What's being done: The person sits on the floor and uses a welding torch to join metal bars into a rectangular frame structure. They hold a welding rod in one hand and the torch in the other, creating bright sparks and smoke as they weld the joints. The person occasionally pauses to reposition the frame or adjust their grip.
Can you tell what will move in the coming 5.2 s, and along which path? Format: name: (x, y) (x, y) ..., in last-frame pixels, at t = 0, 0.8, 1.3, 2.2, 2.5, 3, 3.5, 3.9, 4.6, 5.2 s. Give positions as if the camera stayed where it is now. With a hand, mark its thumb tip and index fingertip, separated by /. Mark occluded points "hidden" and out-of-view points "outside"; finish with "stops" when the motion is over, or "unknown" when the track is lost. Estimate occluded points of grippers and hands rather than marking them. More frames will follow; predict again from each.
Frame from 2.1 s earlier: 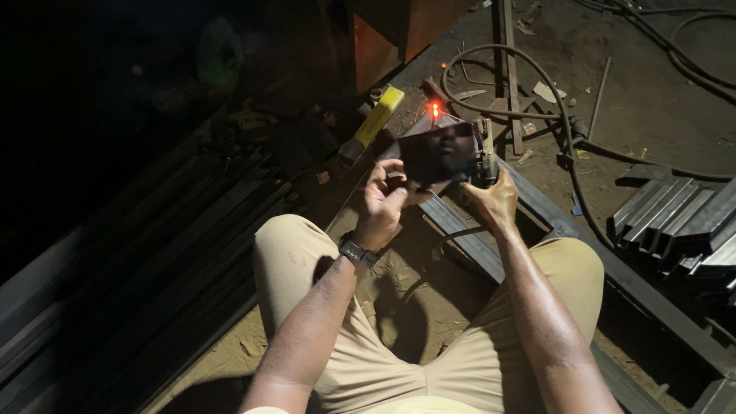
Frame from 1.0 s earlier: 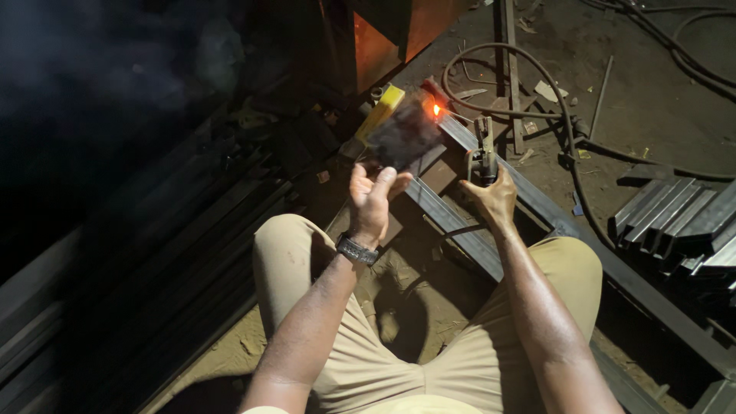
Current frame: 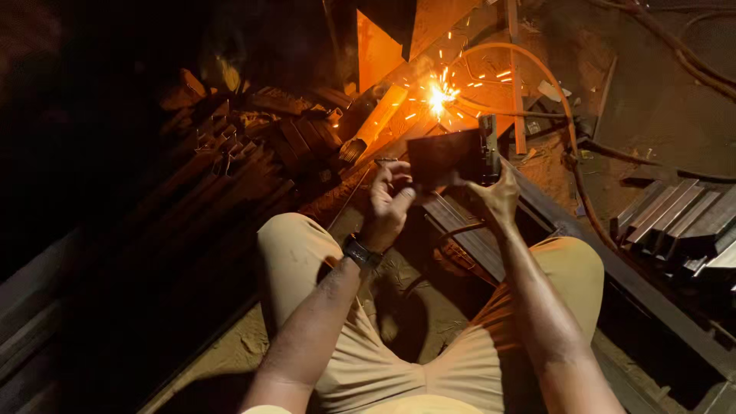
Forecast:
dark welding glass: (445, 159) (425, 139) (356, 149) (359, 256) (361, 255) hidden hidden hidden hidden hidden
welding electrode holder with rod: (489, 152) (484, 147) (517, 134) (524, 142) (521, 143) (511, 147) (479, 140) (482, 157) (478, 159) (473, 163)
left hand: (412, 186)/(410, 170) (390, 166)/(387, 143) (334, 138)/(339, 132) (391, 257)/(390, 260) (394, 259)/(392, 263) (401, 260)/(398, 254) (404, 136)/(399, 134) (400, 112)/(398, 111) (410, 106)/(406, 104) (410, 106)/(410, 105)
right hand: (466, 180)/(495, 157) (465, 177)/(488, 155) (489, 157)/(509, 152) (510, 155)/(510, 154) (508, 155)/(509, 153) (497, 160)/(500, 158) (457, 165)/(476, 154) (458, 185)/(486, 165) (455, 189)/(485, 166) (452, 193)/(483, 167)

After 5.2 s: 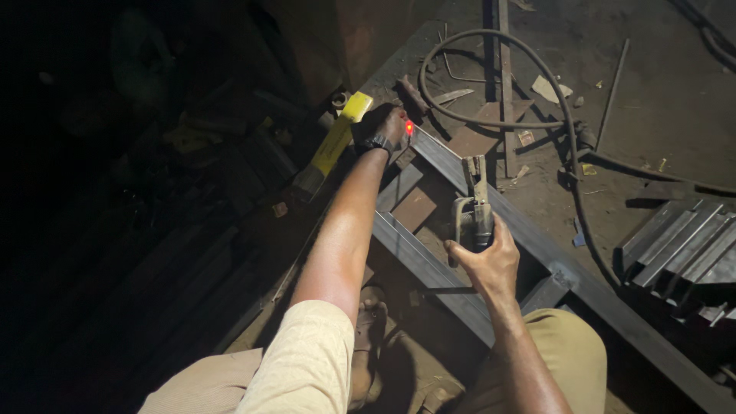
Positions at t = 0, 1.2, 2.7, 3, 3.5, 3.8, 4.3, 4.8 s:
dark welding glass: hidden hidden hidden hidden hidden (342, 142) (415, 196) (448, 212)
welding electrode holder with rod: (476, 207) (479, 205) (479, 201) (479, 204) (483, 204) (485, 191) outside outside
left hand: (405, 117)/(405, 115) (394, 106)/(390, 108) (356, 102)/(349, 97) (352, 98)/(351, 99) (312, 105)/(309, 106) (310, 115)/(311, 113) (387, 162)/(394, 164) (450, 179)/(452, 181)
right hand: (449, 244)/(489, 211) (448, 239)/(486, 206) (449, 237)/(487, 204) (450, 237)/(481, 204) (452, 233)/(492, 203) (453, 218)/(490, 195) (643, 348)/(645, 348) outside

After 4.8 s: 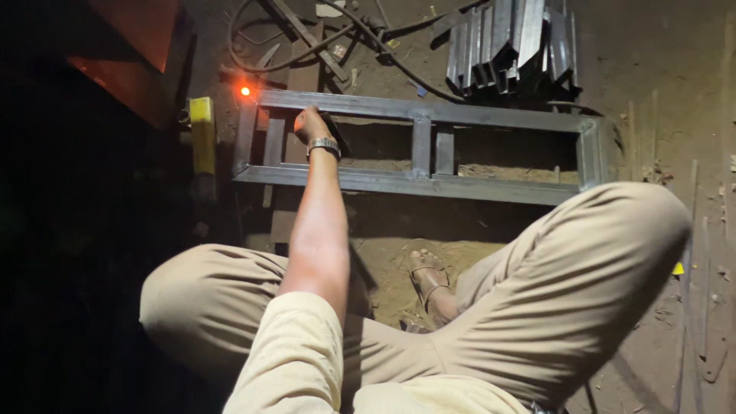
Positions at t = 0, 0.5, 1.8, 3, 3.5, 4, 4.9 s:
welding electrode holder with rod: (623, 248) (632, 371) (653, 350) stops
rectangular steel tube frame: (422, 146) (422, 146) (422, 146) (421, 149) (444, 135) (458, 83) (457, 80)
left hand: (314, 105)/(318, 106) (365, 197)/(357, 176) (339, 204)/(342, 184) (342, 202)/(342, 183) (347, 175)/(351, 166) (351, 69)/(350, 62) (345, 64)/(345, 41)
right hand: (590, 299)/(592, 308) (607, 368)/(597, 377) (510, 212)/(521, 193) (510, 210)/(512, 195) (517, 201)/(513, 188) (533, 151)/(544, 122) (607, 339)/(624, 356)

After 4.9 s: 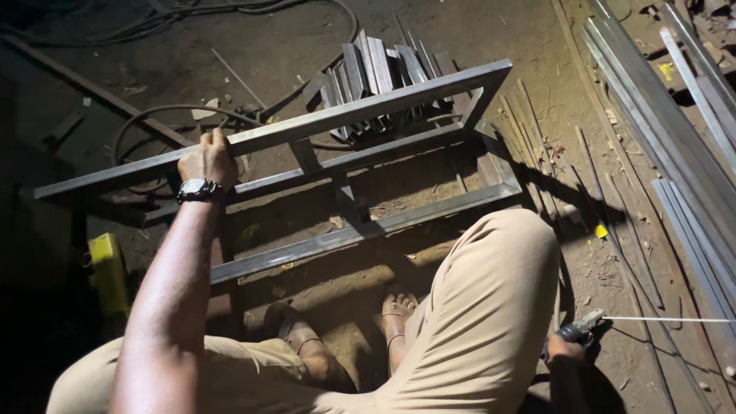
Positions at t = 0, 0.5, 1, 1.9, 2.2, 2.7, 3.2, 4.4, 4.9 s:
dark welding glass: hidden hidden (292, 74) (328, 109) (330, 116) (332, 124) (312, 132) (367, 139) (480, 207)
welding electrode holder with rod: (581, 329) (610, 331) (607, 260) (603, 92) (617, 86) (541, 126) (443, 223) (434, 194) (450, 171)
rectangular steel tube frame: (305, 155) (305, 162) (225, 164) stops
left hand: (224, 153)/(218, 133) (237, 131)/(227, 107) (263, 38)/(253, 45) (316, 129)/(308, 129) (322, 146)/(314, 146) (320, 152)/(313, 152) (321, 154)/(312, 149) (355, 174)/(346, 162) (432, 220)/(435, 200)
right hand: (553, 324)/(574, 333) (600, 294)/(625, 299) unknown

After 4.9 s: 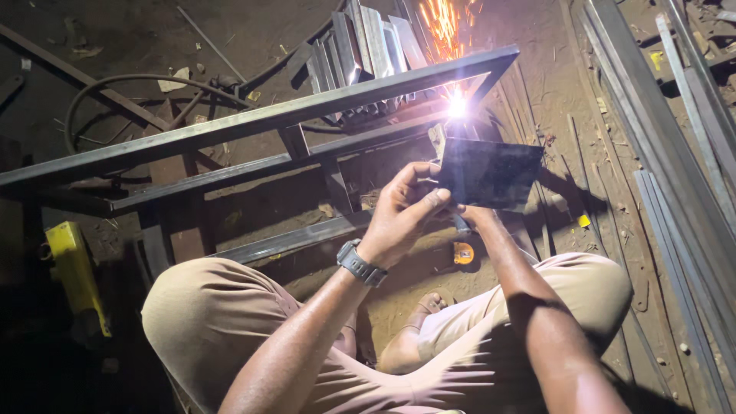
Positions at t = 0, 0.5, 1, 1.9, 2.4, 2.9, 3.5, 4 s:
dark welding glass: (489, 175) (497, 181) (383, 140) (486, 172) (420, 146) (426, 146) (435, 152) (230, 87)
welding electrode holder with rod: (439, 143) (447, 146) (437, 178) (460, 214) (441, 188) (439, 189) (426, 194) (367, 221)
left hand: (441, 194)/(441, 174) (455, 202)/(452, 182) (383, 175)/(368, 165) (449, 197)/(443, 176) (404, 181)/(392, 167) (405, 182)/(393, 165) (401, 185)/(394, 167) (235, 135)/(214, 126)
right hand: (437, 193)/(442, 174) (446, 199)/(448, 181) (441, 208)/(445, 186) (444, 206)/(453, 190) (438, 208)/(444, 184) (434, 205)/(441, 189) (421, 206)/(424, 186) (400, 223)/(380, 198)

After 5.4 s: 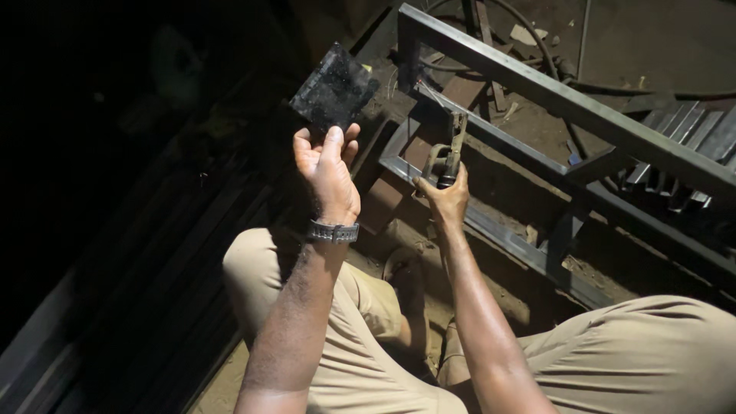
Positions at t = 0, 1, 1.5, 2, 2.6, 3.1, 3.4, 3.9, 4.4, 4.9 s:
dark welding glass: (333, 91) (433, 135) (337, 111) (394, 119) (390, 128) (364, 119) (430, 145) (405, 129) (348, 120) (436, 150)
welding electrode holder with rod: (450, 156) (441, 176) (449, 162) (444, 164) (446, 166) (445, 165) (441, 182) (448, 164) (444, 166) (440, 185)
left hand: (337, 129)/(319, 122) (401, 160)/(393, 139) (344, 144)/(325, 137) (379, 151)/(371, 136) (375, 156)/(366, 143) (364, 152)/(349, 141) (399, 168)/(393, 147) (377, 155)/(372, 142) (351, 153)/(333, 144) (402, 170)/(398, 151)
right hand: (416, 179)/(453, 158) (416, 182)/(448, 164) (417, 184)/(456, 164) (413, 187)/(448, 164) (412, 186)/(451, 166) (412, 187)/(447, 165) (413, 187)/(450, 169) (414, 183)/(453, 162) (412, 186)/(447, 167) (415, 186)/(441, 173)

